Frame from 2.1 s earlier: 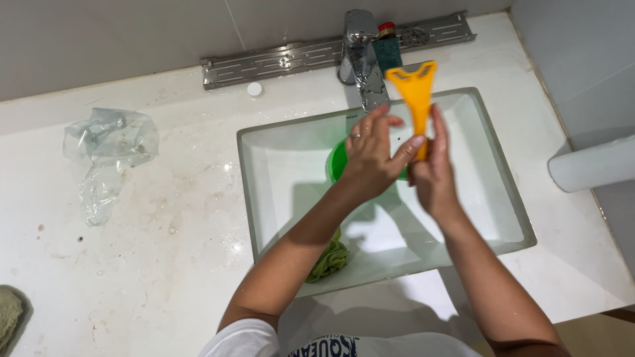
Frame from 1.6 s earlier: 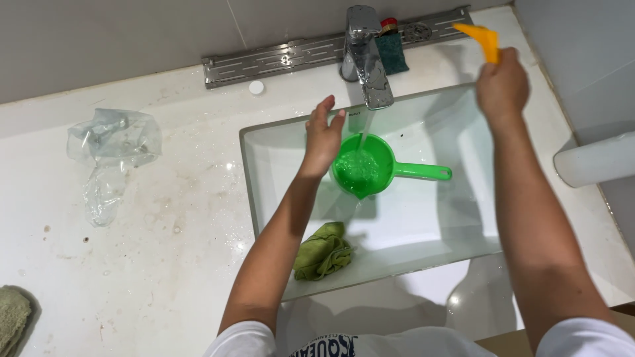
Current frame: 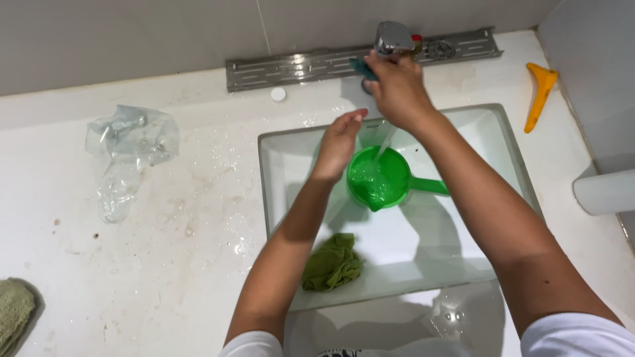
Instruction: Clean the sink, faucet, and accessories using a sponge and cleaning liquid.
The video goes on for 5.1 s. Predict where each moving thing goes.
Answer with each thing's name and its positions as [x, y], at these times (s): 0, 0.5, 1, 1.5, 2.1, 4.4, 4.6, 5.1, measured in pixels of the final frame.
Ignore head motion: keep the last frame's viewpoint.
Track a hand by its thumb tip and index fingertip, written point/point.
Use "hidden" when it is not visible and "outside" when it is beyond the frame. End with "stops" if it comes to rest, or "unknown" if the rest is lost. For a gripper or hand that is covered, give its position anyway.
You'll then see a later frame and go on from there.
dark green scouring sponge: [364, 68] [386, 66] [407, 128] [397, 153] [356, 110] [354, 89] [360, 83] [392, 51]
white cleaner bottle with red cap: [610, 191] [610, 191] [610, 191] outside [535, 66] hidden [586, 71] outside
left hand: [357, 117]/[365, 113] [328, 72]/[328, 60] [376, 121]/[385, 131] [386, 137]/[389, 133] [346, 101]/[353, 95] [336, 74]/[346, 71] [340, 68]/[349, 64] [371, 30]/[384, 32]
right hand: [368, 85]/[368, 57] [396, 64]/[391, 50] [410, 152]/[397, 127] outside [522, 65]/[502, 61] unknown

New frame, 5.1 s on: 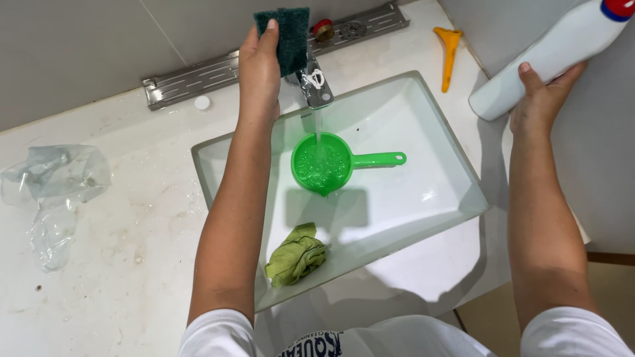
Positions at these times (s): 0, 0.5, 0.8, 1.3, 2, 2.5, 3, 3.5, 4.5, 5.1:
dark green scouring sponge: [286, 40] [322, 142] [308, 157] [349, 74] [309, 79] [330, 100] [325, 92] [321, 85] [281, 23] [304, 41]
white cleaner bottle with red cap: [551, 58] [491, 83] stops
chrome faucet lever: [291, 29] [291, 29] [291, 29] [291, 29] [291, 29] [291, 29] [291, 29] [291, 29] [298, 51] [306, 30]
left hand: [269, 24]/[285, 25] [312, 125]/[314, 124] [284, 101]/[262, 81] [268, 58]/[262, 50] [289, 89]/[320, 84] [257, 68]/[275, 65] [302, 23]/[313, 38] [309, 37]/[313, 48] [252, 71]/[301, 48] [229, 58]/[284, 61]
right hand: [519, 68]/[577, 45] [364, 142]/[351, 137] [321, 157]/[318, 154] [364, 83]/[352, 69] [322, 97]/[311, 80] [339, 112]/[323, 101] [318, 91]/[308, 84] [329, 100]/[315, 85] [295, 47]/[282, 32] [319, 58]/[303, 48]

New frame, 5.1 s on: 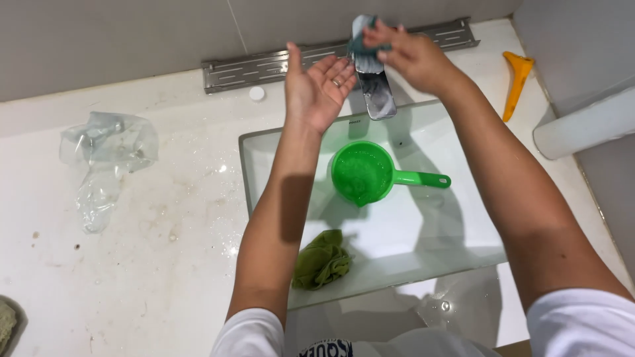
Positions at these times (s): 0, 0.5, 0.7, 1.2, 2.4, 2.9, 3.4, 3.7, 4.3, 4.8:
dark green scouring sponge: [365, 42] [354, 23] [366, 63] [364, 20] [368, 40] [378, 70] [374, 52] [370, 55] [367, 65] [368, 66]
left hand: [287, 48]/[336, 58] [294, 51]/[336, 53] [292, 52]/[329, 52] [313, 34]/[334, 34] [363, 11]/outside [347, 67]/[329, 48] [350, 93]/[329, 66] [347, 96]/[326, 72] [345, 101]/[324, 77] [347, 104]/[326, 79]
right hand: [377, 60]/[362, 49] [369, 42]/[355, 27] [380, 65]/[365, 51] [373, 44]/[359, 28] [369, 65]/[362, 47] [406, 54]/[393, 55] [367, 51]/[380, 41] [362, 52]/[371, 47] [356, 60]/[372, 45] [403, 53]/[377, 57]

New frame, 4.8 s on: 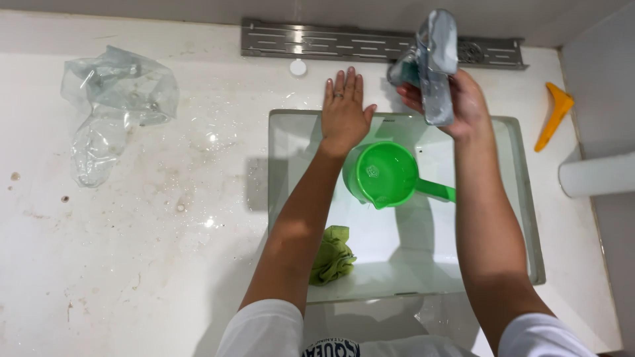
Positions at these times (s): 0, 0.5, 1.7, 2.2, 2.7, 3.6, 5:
dark green scouring sponge: [408, 72] [410, 77] [356, 46] [420, 23] [421, 19] [433, 85] [438, 73]
left hand: [375, 107]/[358, 76] [375, 114]/[362, 77] [363, 53]/[357, 32] [405, 19]/[425, 10] [405, 18]/[420, 22] [438, 83]/[424, 50] [421, 73]/[388, 45]
right hand: [449, 68]/[419, 65] [448, 72]/[423, 70] [452, 89]/[445, 74] [452, 81]/[459, 59] [464, 83]/[474, 60] [463, 79]/[484, 50] [442, 66]/[448, 54]

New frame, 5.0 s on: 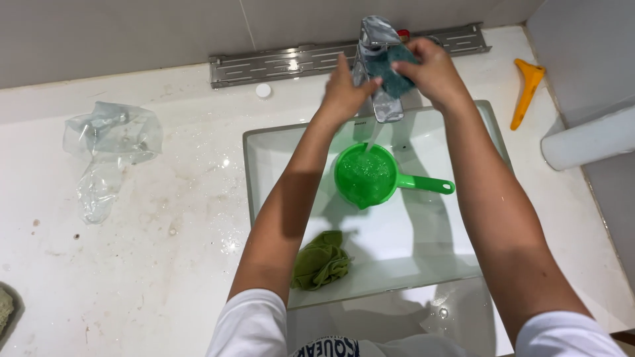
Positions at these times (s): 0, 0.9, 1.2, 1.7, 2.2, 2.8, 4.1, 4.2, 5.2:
dark green scouring sponge: [391, 71] [430, 42] [373, 68] [360, 71] [379, 97] [403, 81] [359, 20] [359, 22] [376, 18]
left hand: [376, 75]/[342, 55] [380, 84]/[370, 82] [351, 67]/[357, 74] [339, 65]/[352, 73] [337, 67]/[348, 72] [363, 66]/[371, 82] [332, 19]/[365, 37] [317, 25]/[365, 35] [361, 24]/[361, 10]
right hand: [392, 65]/[397, 53] [424, 37]/[443, 15] [375, 85]/[366, 69] [366, 81]/[354, 69] [380, 120]/[369, 107] [374, 117]/[366, 95] [363, 14]/[359, 14] [366, 20]/[362, 14] [386, 23]/[388, 17]

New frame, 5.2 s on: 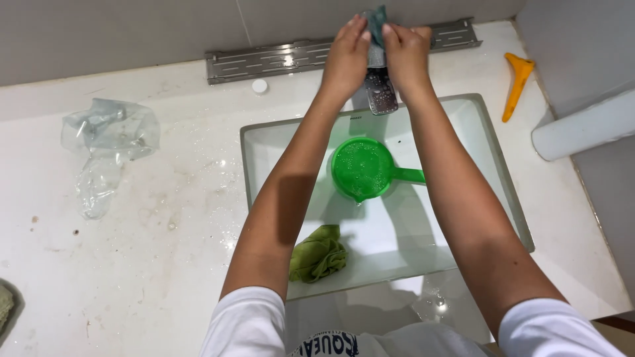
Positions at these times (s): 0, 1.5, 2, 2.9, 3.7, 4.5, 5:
dark green scouring sponge: [376, 25] [388, 41] [390, 91] [416, 44] [396, 52] hidden hidden
left hand: [361, 31]/[361, 17] [378, 53]/[340, 22] [377, 51]/[336, 21] [353, 54]/[342, 37] [365, 57]/[377, 58] [310, 51]/[335, 57] [297, 65]/[318, 68]
right hand: [386, 31]/[388, 24] [392, 27]/[406, 5] [387, 72]/[386, 42] [417, 44]/[410, 23] [399, 60]/[387, 38] [351, 60]/[341, 50] [378, 44]/[385, 47]

